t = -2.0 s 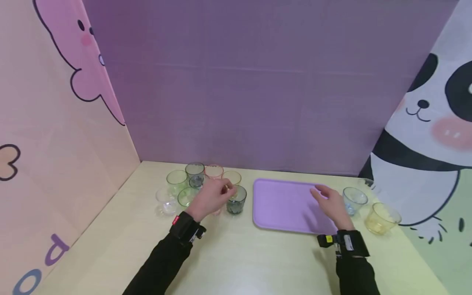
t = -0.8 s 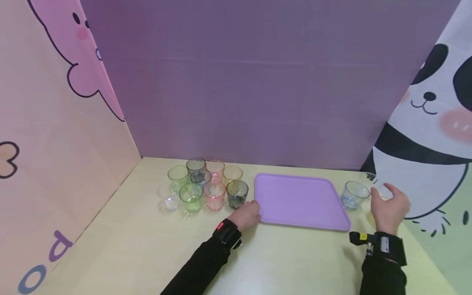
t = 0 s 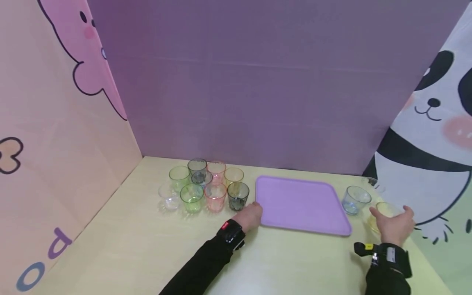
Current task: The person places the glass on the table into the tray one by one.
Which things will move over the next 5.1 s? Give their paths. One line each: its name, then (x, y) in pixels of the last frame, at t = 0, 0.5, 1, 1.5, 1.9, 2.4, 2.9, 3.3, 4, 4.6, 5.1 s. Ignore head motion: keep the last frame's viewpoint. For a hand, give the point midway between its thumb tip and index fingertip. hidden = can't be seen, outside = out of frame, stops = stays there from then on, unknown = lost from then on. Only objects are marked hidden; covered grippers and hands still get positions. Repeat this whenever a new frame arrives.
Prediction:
yellow glass: (381, 216) (389, 207) (385, 200) (366, 193) (340, 189) (323, 184) (323, 183) (324, 183) (326, 181) stops
right hand: (391, 206) (395, 201) (387, 192) (368, 182) (339, 178) (322, 175) (324, 177) (327, 176) (329, 177) (330, 178) (334, 170)

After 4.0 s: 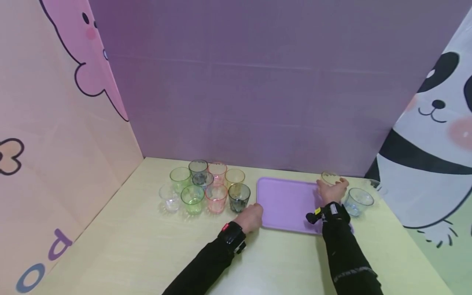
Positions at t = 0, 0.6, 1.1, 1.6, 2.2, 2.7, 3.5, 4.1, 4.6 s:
right hand: (331, 179) (333, 180) (337, 172) (338, 168) (340, 166) (348, 170) (359, 179) (364, 184) (361, 190)

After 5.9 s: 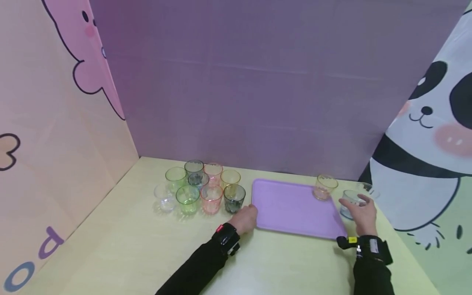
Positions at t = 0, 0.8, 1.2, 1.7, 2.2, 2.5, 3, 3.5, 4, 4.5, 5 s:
light blue glass: (351, 204) (339, 200) (331, 200) stops
right hand: (352, 196) (339, 194) (332, 195) (331, 196) unknown

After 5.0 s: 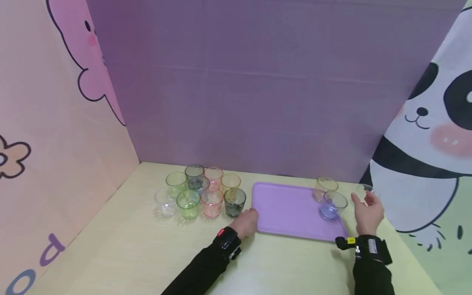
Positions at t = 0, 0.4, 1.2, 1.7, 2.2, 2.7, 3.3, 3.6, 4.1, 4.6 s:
clear glass: (364, 195) (364, 195) (364, 195) (364, 195) (362, 196) (362, 197) (363, 196) (364, 203) (362, 211) (357, 217)
right hand: (361, 191) (371, 194) (373, 191) (371, 192) (370, 192) (369, 193) (368, 190) (369, 195) (366, 201) (353, 210)

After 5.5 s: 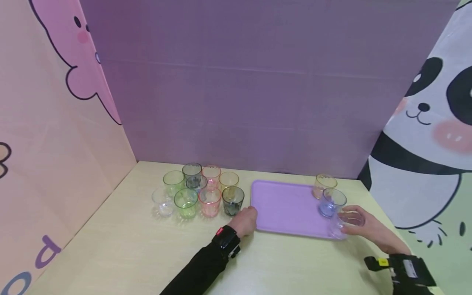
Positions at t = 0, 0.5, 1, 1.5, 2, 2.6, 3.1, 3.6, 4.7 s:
left hand: (253, 219) (253, 219) (253, 218) (253, 219) (253, 219) (253, 219) (253, 221) (255, 213) (238, 199)
right hand: (343, 218) (338, 219) (339, 219) (344, 213) (355, 207) (344, 219) (340, 220) stops

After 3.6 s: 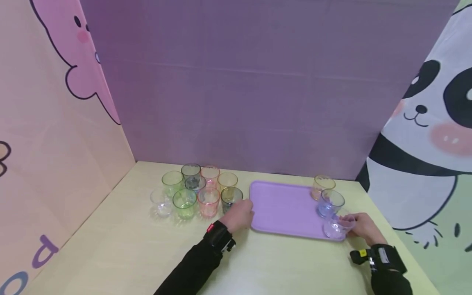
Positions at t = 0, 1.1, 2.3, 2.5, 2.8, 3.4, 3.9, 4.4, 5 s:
dark gray glass: (232, 200) (234, 201) (256, 196) (264, 196) (277, 193) (297, 188) (298, 185) (301, 186) (303, 186)
left hand: (253, 214) (237, 200) (259, 195) (267, 193) (282, 193) (299, 186) (299, 184) stops

